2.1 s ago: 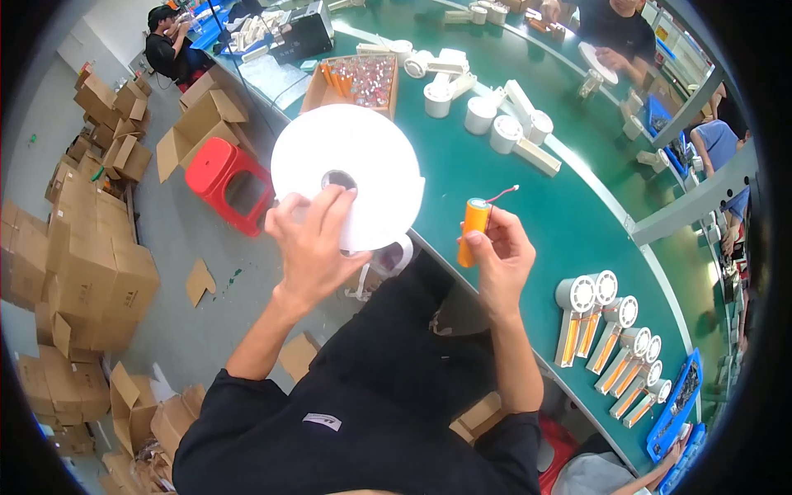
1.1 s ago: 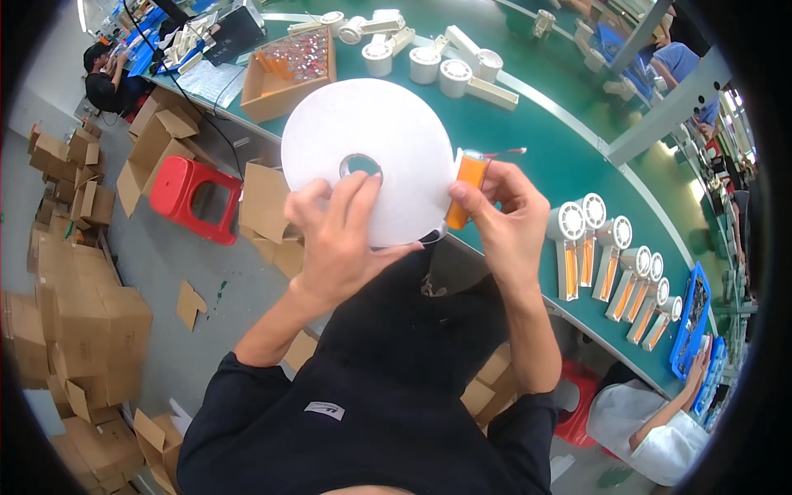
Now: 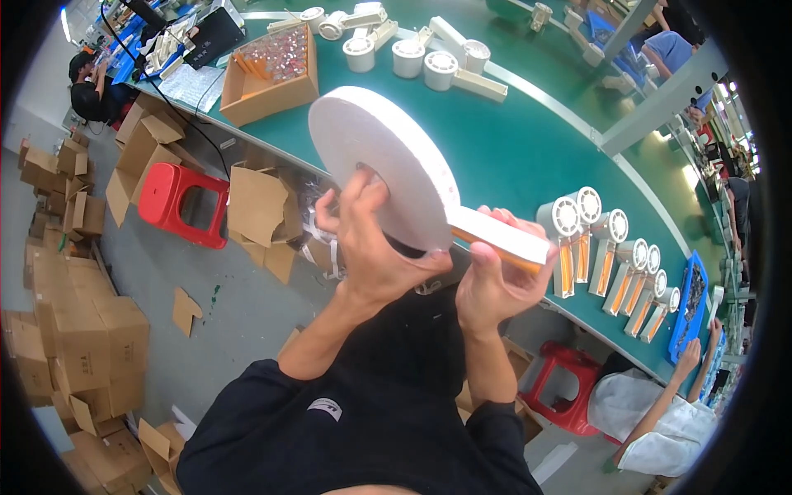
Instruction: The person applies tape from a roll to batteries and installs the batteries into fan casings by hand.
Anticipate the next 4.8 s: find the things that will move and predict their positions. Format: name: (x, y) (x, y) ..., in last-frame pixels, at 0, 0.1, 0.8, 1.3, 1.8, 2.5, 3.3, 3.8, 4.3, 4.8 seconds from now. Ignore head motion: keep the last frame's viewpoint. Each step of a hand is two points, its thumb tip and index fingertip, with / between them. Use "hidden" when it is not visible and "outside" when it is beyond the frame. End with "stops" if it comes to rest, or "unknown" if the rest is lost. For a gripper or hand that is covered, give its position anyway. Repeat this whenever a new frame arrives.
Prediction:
white foam tape roll: (384, 171) (392, 181) (376, 218) (389, 227) (370, 222) (352, 128) stops
orange battery with wire: (499, 245) (507, 255) (545, 202) (500, 232) (520, 218) (499, 241) (502, 329) (518, 317) (549, 257) (521, 231)
white fan casing: (459, 77) (459, 77) (459, 77) (459, 77) (459, 77) (459, 77) (469, 78) (484, 106) (478, 217) (478, 216)
left hand: (439, 242)/(385, 185) (441, 251)/(390, 198) (399, 290)/(375, 241) (395, 305)/(385, 252) (365, 295)/(368, 251) (339, 196)/(355, 139) (463, 77)/(451, 51) (460, 104)/(456, 89) (466, 205)/(460, 201) (466, 196)/(476, 187)
right hand: (461, 246)/(518, 218) (467, 255)/(533, 232) (558, 209)/(562, 150) (489, 244)/(504, 181) (501, 230)/(518, 168) (492, 252)/(502, 206) (497, 327)/(514, 299) (515, 319)/(533, 292) (544, 262)/(563, 242) (511, 239)/(532, 205)

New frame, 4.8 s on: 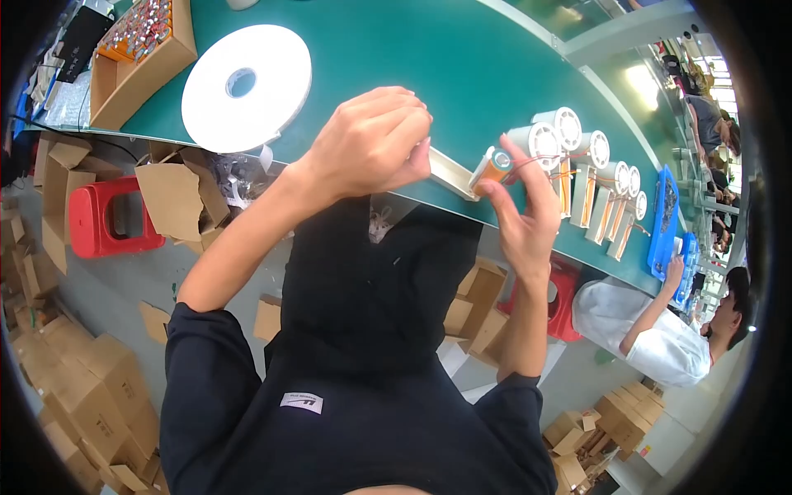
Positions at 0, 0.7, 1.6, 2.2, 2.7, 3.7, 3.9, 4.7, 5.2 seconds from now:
orange battery with wire: (491, 171) (473, 169) (432, 161) (452, 172) (449, 172) (443, 163) (444, 166) (441, 179) (420, 171)
white fan casing: (436, 165) (432, 167) (417, 154) (435, 166) (429, 164) (419, 157) (421, 158) (424, 171) (410, 162)
left hand: (412, 134)/(425, 122) (416, 138)/(417, 134) (429, 147)/(416, 135) (429, 152)/(420, 131) (420, 156)/(423, 138) (408, 150)/(419, 132) (413, 146)/(424, 128) (441, 179)/(425, 154) (432, 175)/(412, 148)
right hand: (480, 181)/(504, 138) (475, 188)/(494, 142) (458, 206)/(451, 155) (464, 178)/(469, 170) (464, 173)/(479, 175) (483, 147)/(483, 145) (475, 198)/(477, 162) (434, 194)/(452, 173) (427, 189)/(444, 174)

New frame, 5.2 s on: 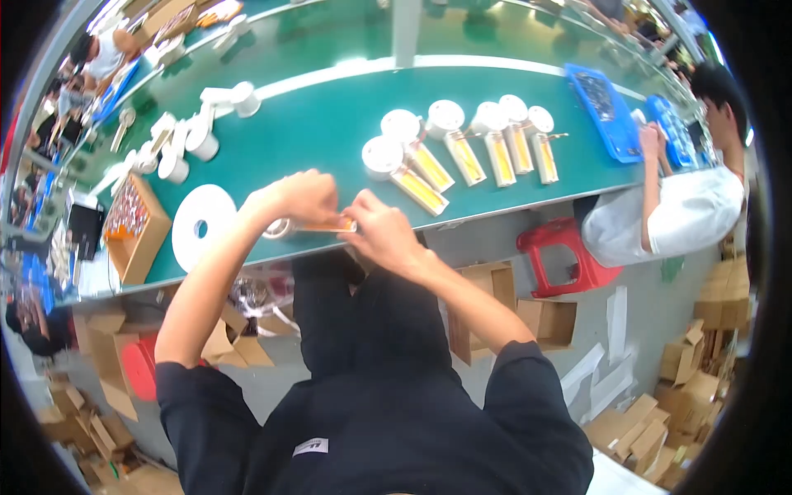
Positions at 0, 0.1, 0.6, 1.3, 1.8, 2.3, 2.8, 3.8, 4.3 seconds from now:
white foam tape roll: (203, 229) (203, 229) (203, 229) (203, 229) (203, 229) (203, 229) (203, 229) (210, 231) (172, 227)
orange battery with wire: (328, 226) (327, 226) (328, 225) (359, 216) (584, 192) (556, 183) stops
white fan casing: (307, 225) (307, 225) (307, 224) (338, 209) (582, 173) (552, 167) stops
orange battery with wire: hidden hidden hidden hidden hidden hidden (120, 239) (332, 294) (285, 311)
left hand: (341, 224)/(321, 215) (343, 226)/(324, 216) (340, 228)/(325, 216) (337, 202)/(343, 192) (193, 226)/(192, 224) (135, 229)/(123, 221) (130, 236)/(121, 239) (216, 281)/(210, 236) (218, 277)/(177, 238)
right hand: (345, 236)/(350, 219) (346, 237)/(352, 219) (343, 237)/(352, 218) (371, 228)/(380, 210) (595, 179)/(605, 183) (604, 189)/(617, 193) (613, 202)/(624, 206) (330, 304)/(321, 288) (290, 330)/(280, 318)

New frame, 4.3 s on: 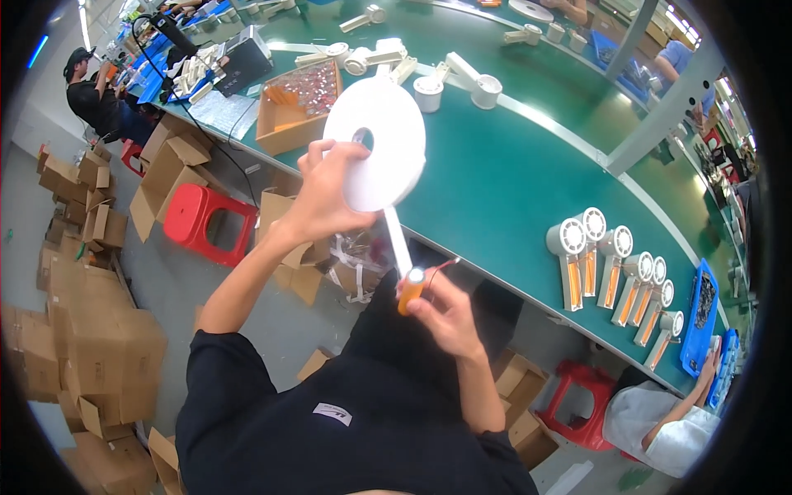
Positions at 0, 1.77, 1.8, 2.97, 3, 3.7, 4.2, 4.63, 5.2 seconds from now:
white foam tape roll: (374, 144) (386, 211) (384, 210) (401, 209) (404, 209) (395, 201) (376, 162) stops
orange battery with wire: (411, 291) (463, 225) (464, 221) (507, 226) (506, 227) (487, 273) (500, 232) (490, 231) (513, 239)
white fan casing: (431, 89) (431, 89) (431, 89) (431, 89) (431, 89) (431, 89) (431, 89) (428, 84) (419, 127)
left hand: (367, 214)/(364, 155) (423, 270)/(395, 219) (422, 268)/(392, 218) (419, 276)/(400, 221) (422, 277)/(404, 222) (375, 262)/(398, 212) (398, 121)/(384, 109) (432, 104)/(406, 79) (379, 140)/(401, 103)
right hand: (403, 309)/(401, 292) (462, 233)/(467, 220) (461, 227)/(468, 214) (501, 235)/(518, 200) (500, 234)/(519, 199) (491, 279)/(483, 237) (496, 237)/(511, 212) (485, 239)/(506, 211) (509, 243)/(526, 219)

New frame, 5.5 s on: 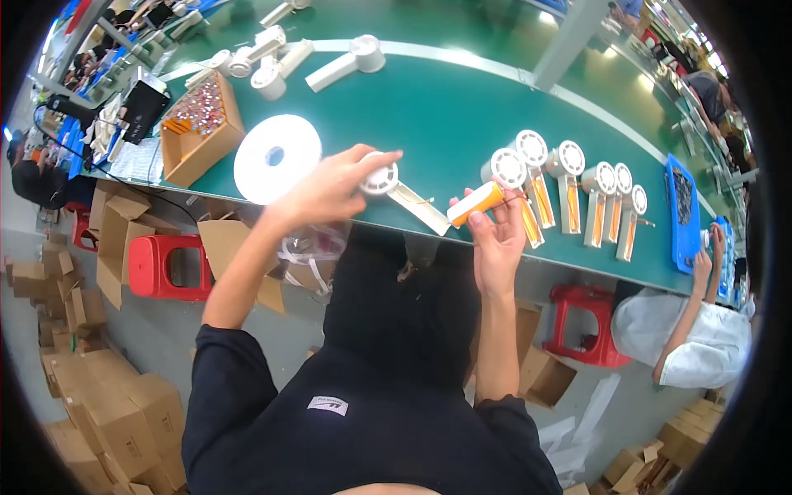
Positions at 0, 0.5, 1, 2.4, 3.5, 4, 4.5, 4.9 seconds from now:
orange battery with wire: (476, 204) (484, 222) (460, 213) (419, 211) (422, 221) (654, 266) (644, 249) (635, 252)
white fan casing: (401, 194) (415, 195) (393, 193) (389, 193) (417, 204) (663, 247) (650, 235) (642, 237)
left hand: (360, 197)/(395, 152) (428, 197)/(413, 161) (407, 176)/(413, 158) (410, 178)/(416, 159) (407, 207)/(408, 160) (233, 119)/(232, 111) (204, 123)/(195, 116) (196, 131)/(181, 131)
right hand: (471, 214)/(491, 181) (485, 229)/(508, 202) (462, 225)/(485, 195) (483, 259)/(451, 231) (429, 231)/(437, 218) (653, 256)/(660, 256) (656, 243)/(655, 248) (683, 255)/(686, 262)

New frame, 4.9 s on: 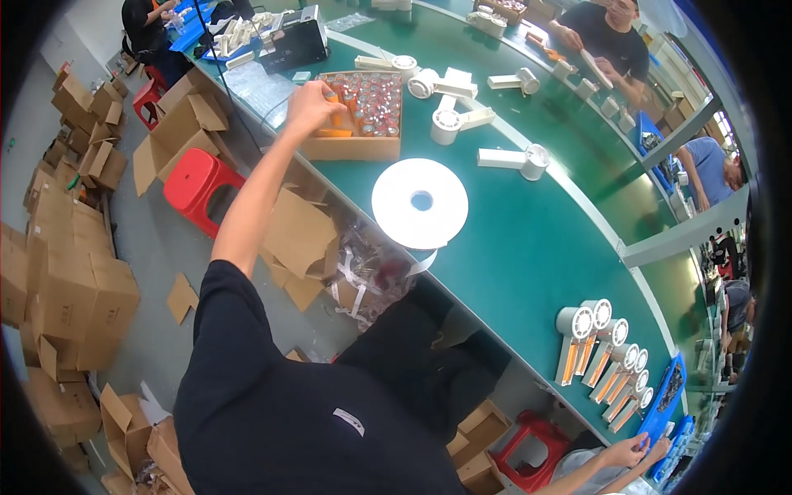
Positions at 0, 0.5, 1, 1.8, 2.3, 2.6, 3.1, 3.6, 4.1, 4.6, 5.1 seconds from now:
white foam tape roll: (420, 203) (420, 203) (420, 201) (441, 220) (445, 277) (442, 280) (456, 281) (461, 276) (440, 326) (443, 301) (437, 290)
orange battery with wire: (337, 109) (454, 295) (458, 353) (407, 365) (488, 339) (485, 338) (507, 327) (533, 333) (613, 333) (525, 330) (547, 319)
left hand: (341, 108)/(325, 96) (445, 296)/(475, 221) (382, 242)/(418, 198) (415, 282)/(428, 223) (419, 331)/(443, 286) (421, 337)/(445, 292) (445, 342)/(461, 292) (470, 334)/(473, 289) (443, 378)/(435, 328) (432, 358)/(449, 316) (406, 348)/(444, 313)
right hand: (648, 432)/(648, 438) (478, 338)/(509, 298) (444, 364)/(458, 341) (397, 376)/(409, 356) (477, 348)/(487, 326) (476, 346)/(487, 323) (494, 338)/(507, 309) (518, 329)/(543, 320) (594, 326)/(619, 328) (517, 345)/(543, 303) (534, 333)/(564, 293)

